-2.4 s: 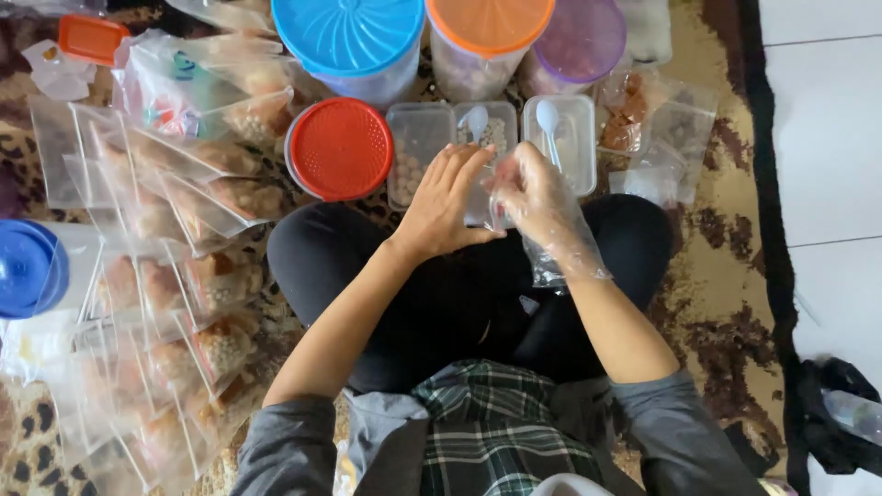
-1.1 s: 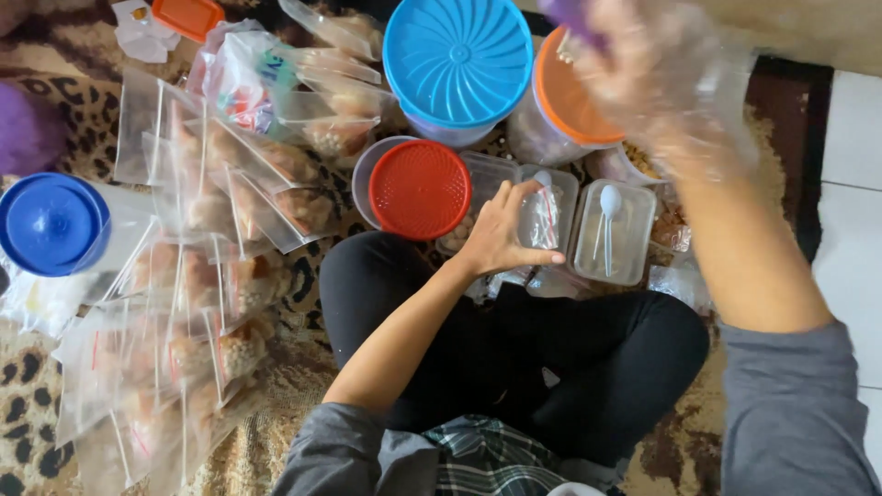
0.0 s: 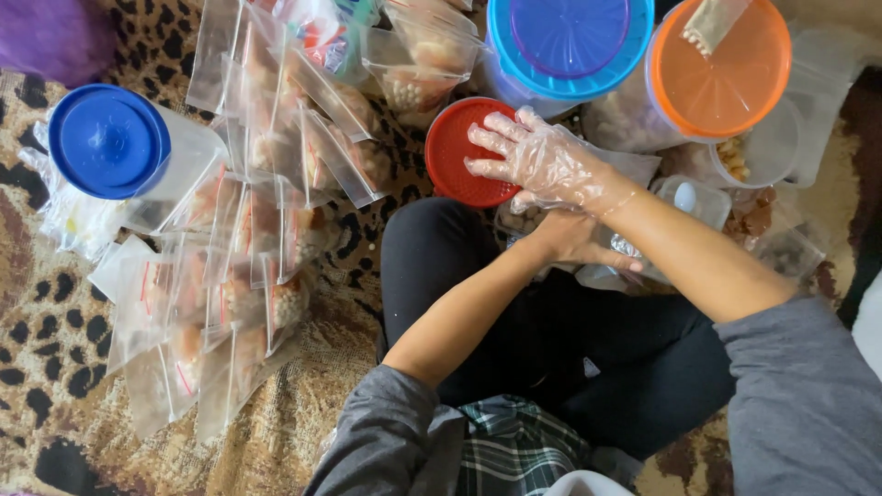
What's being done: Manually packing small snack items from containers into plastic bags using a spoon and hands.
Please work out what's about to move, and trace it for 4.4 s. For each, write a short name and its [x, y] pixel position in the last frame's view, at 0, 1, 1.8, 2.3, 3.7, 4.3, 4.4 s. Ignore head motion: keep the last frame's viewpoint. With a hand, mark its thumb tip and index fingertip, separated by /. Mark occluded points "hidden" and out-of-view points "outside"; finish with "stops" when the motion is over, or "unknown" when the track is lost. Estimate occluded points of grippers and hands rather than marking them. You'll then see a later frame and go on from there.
small clear zip bag: [613, 248] [621, 227] [616, 193] [620, 200] [629, 185] stops
pale blue plastic spoon: [685, 201] [685, 201] [685, 201] [690, 200] hidden [771, 131] [755, 136]
left hand: [645, 271]/[626, 195] [643, 257]/[648, 203] [640, 218]/[619, 162] [643, 232]/[630, 177] [641, 213]/[636, 158] stops
right hand: [520, 207]/[475, 165] [606, 230]/[629, 237] [693, 220]/[697, 220] [686, 214]/[690, 221] [787, 133]/[787, 146] [850, 164]/[827, 146] [787, 144]/[780, 146]

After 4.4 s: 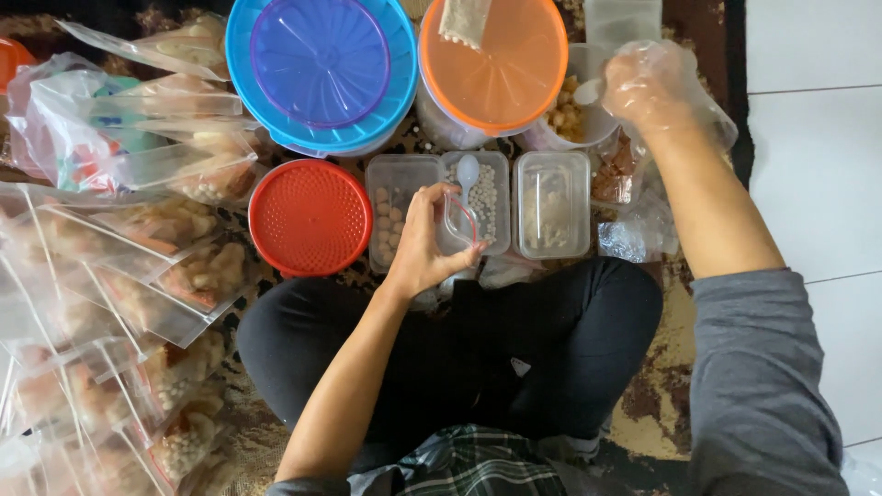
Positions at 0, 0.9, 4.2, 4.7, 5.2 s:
pale blue plastic spoon: [593, 91] [584, 98] hidden hidden [575, 91]
right hand: [621, 92]/[619, 92] [607, 97]/[603, 103] [581, 89]/[579, 99] [593, 101]/[583, 116] [613, 93]/[593, 99]

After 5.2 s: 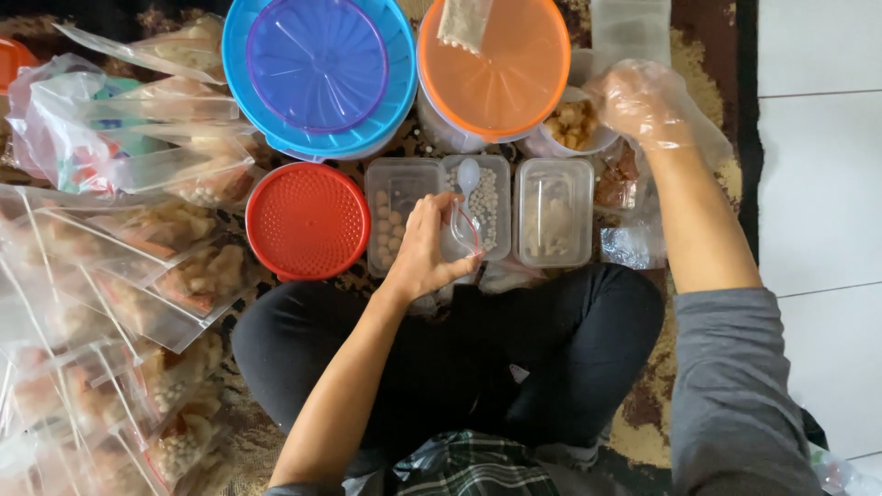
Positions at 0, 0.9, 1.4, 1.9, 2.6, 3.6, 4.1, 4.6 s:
pale blue plastic spoon: [582, 94] [595, 96] hidden hidden [598, 118] [588, 118] [584, 118] hidden
right hand: [621, 96]/[600, 101] [633, 112]/[625, 113] [596, 119]/[594, 126] [621, 118]/[629, 104] [632, 103]/[632, 111] [589, 124]/[614, 128] [605, 102]/[622, 110] [595, 104]/[587, 112]

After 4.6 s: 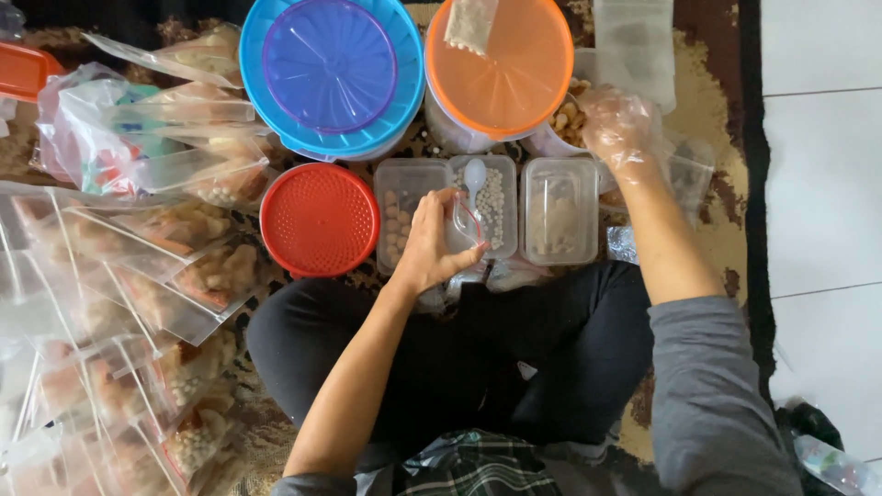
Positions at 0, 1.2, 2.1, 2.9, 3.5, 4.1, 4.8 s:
pale blue plastic spoon: hidden [597, 118] [557, 169] [573, 99] [574, 100] [574, 102] [572, 111]
right hand: [595, 104]/[587, 112] [629, 118]/[610, 124] [598, 168]/[589, 165] [613, 99]/[590, 105] [614, 107]/[611, 124] [601, 111]/[585, 111] [596, 120]/[586, 118]

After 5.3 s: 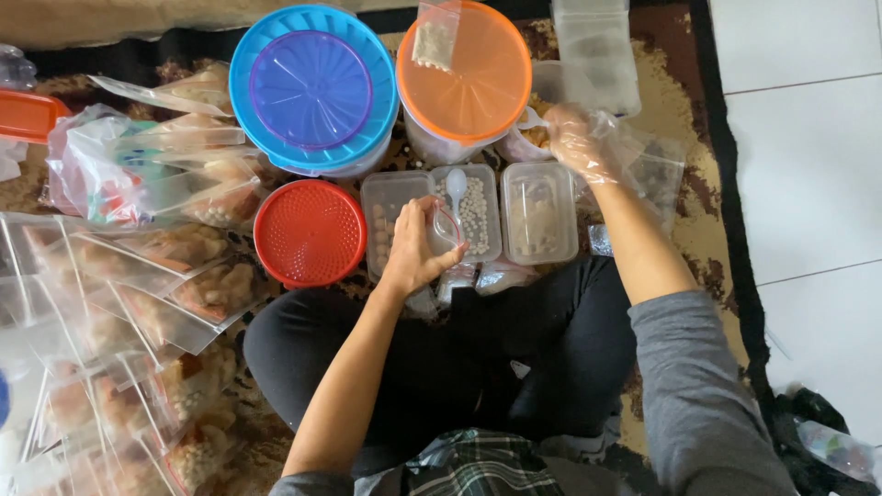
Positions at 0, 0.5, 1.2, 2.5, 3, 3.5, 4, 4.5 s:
small clear zip bag: [446, 226] [443, 226] [448, 248] [492, 356] [497, 366] [499, 372] [490, 368] [494, 381]
pale blue plastic spoon: [536, 121] [550, 118] [468, 250] [504, 373] [516, 380] stops
left hand: [469, 251]/[440, 203] [466, 253]/[438, 204] [471, 272]/[452, 225] [460, 367]/[473, 335] [475, 380]/[485, 368] [460, 367]/[482, 353] [467, 368]/[473, 344] [456, 369]/[476, 356]
right hand: [555, 124]/[552, 124] [565, 126]/[555, 125] [485, 237]/[491, 245] [536, 371]/[550, 379] [555, 381]/[552, 391] [567, 391]/[562, 387] [561, 394]/[558, 393] [559, 395]/[556, 392]

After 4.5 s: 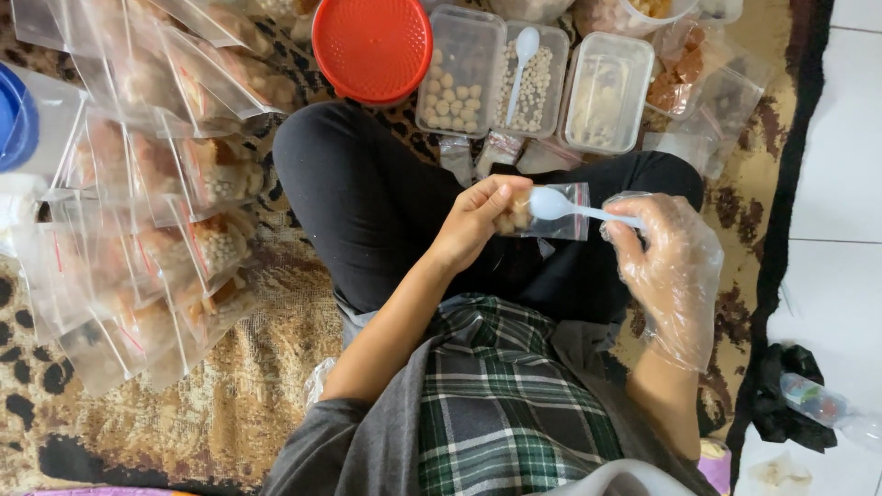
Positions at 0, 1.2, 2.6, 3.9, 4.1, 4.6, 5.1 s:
small clear zip bag: [543, 211] [546, 201] [508, 89] [533, 38] [530, 39] [531, 90] [547, 105]
pale blue plastic spoon: [571, 208] [563, 219] outside outside outside [646, 59] [582, 80]
left hand: [508, 188]/[528, 186] [517, 198]/[524, 163] [465, 66]/[483, 66] [495, 12]/[512, 13] [488, 18]/[509, 18] [476, 74]/[493, 78] [495, 81]/[511, 78]
right hand: [615, 223]/[615, 214] [609, 237]/[603, 226] [740, 20]/[732, 19] outside [717, 2]/[706, 1] [711, 67]/[693, 59] [647, 87]/[623, 80]

